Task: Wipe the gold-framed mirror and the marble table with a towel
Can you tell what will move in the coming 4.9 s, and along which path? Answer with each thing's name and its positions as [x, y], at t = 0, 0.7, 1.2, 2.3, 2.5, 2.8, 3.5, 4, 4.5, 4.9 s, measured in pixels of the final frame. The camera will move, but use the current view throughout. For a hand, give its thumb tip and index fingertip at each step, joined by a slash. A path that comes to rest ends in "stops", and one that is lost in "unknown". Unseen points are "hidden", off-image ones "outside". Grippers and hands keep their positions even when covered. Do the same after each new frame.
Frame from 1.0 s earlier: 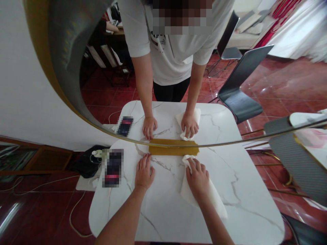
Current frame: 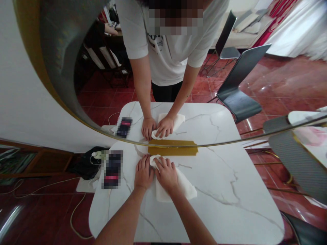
white towel: [172, 182] [217, 187] [201, 187] [193, 185] [201, 177] [202, 173] [204, 176] [203, 177] [202, 175] [197, 180]
right hand: [157, 168]/[155, 159] [208, 167]/[208, 158] [190, 167]/[189, 158] [183, 167]/[183, 157] [203, 161]/[205, 154] [202, 151]/[201, 146] [202, 154]/[202, 149] [201, 157]/[201, 150] [200, 152]/[201, 146] [196, 160]/[198, 152]

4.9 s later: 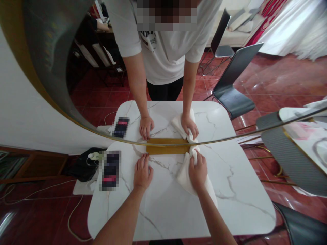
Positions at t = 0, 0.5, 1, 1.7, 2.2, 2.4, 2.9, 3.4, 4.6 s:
white towel: [195, 178] [175, 175] [183, 174] [188, 180] [158, 181] [155, 181] [150, 180] [148, 174] [143, 170]
left hand: [149, 166]/[149, 155] [149, 167]/[149, 156] [149, 167]/[149, 155] [149, 167]/[149, 155] [144, 165]/[144, 155] [144, 167]/[142, 156] [156, 165]/[148, 153] [146, 159]/[143, 146] [143, 153]/[146, 143]
right hand: [194, 158]/[196, 150] [160, 161]/[159, 150] [170, 160]/[168, 149] [183, 160]/[186, 151] [151, 163]/[152, 151] [162, 165]/[161, 155] [166, 166]/[164, 153] [161, 165]/[156, 153] [160, 165]/[156, 152]

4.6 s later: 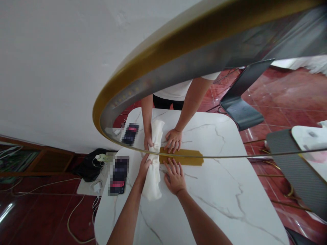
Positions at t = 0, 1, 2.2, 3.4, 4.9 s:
white towel: [152, 179] [157, 189] [158, 191] [155, 182] [151, 176]
left hand: [152, 162]/[155, 152] [154, 173]/[154, 159] [154, 175]/[153, 163] [147, 168]/[145, 158] [151, 158]/[153, 153]

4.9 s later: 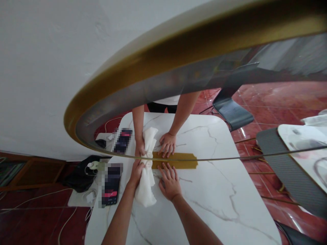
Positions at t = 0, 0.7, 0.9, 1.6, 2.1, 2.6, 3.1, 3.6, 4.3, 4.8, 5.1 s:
white towel: [145, 183] [145, 183] [149, 186] [159, 200] [174, 198] [188, 196] [156, 199] [168, 201] [190, 196] [192, 192] [189, 197]
left hand: [144, 164]/[147, 158] [146, 160]/[148, 157] [146, 167]/[147, 158] [161, 184]/[164, 167] [180, 184]/[181, 166] [194, 184]/[196, 167] [156, 183]/[156, 167] [168, 184]/[168, 167] [195, 183]/[198, 165] [200, 176]/[201, 161] [197, 183]/[201, 166]

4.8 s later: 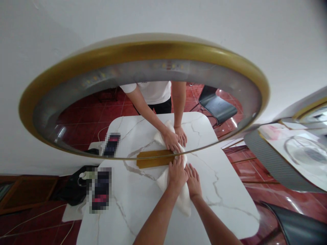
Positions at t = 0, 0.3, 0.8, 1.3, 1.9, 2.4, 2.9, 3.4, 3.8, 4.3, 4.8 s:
white towel: [177, 184] [174, 189] [173, 186] [158, 197] [145, 195] [157, 201] [156, 203] [148, 223] [145, 230] [150, 228] [155, 213]
left hand: [183, 169]/[184, 155] [181, 175]/[183, 159] [181, 172]/[183, 157] [158, 181]/[159, 164] [143, 179]/[140, 165] [160, 186]/[162, 167] [161, 186]/[160, 169] [141, 196]/[134, 188] [143, 223]/[141, 216] [138, 240]/[136, 218] [142, 218]/[137, 209]

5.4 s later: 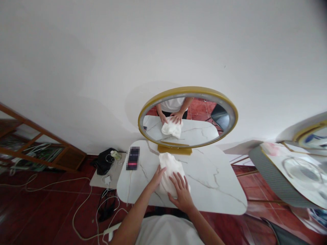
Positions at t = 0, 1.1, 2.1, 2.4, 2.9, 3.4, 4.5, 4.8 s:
white towel: [172, 176] [172, 175] [173, 171] [173, 178] [172, 183] [171, 181] [174, 161] [174, 161]
left hand: [165, 168]/[165, 165] [166, 179]/[167, 167] [167, 182]/[168, 169] [168, 187]/[169, 170] [165, 185]/[163, 174] [169, 181]/[171, 171] [173, 160]/[173, 157] [172, 163]/[173, 157]
right hand: [171, 193]/[169, 177] [165, 193]/[166, 173] [177, 181]/[176, 163] [177, 184]/[174, 169] [178, 176]/[181, 169] [173, 187]/[173, 172] [176, 166]/[177, 155] [176, 167]/[178, 156]

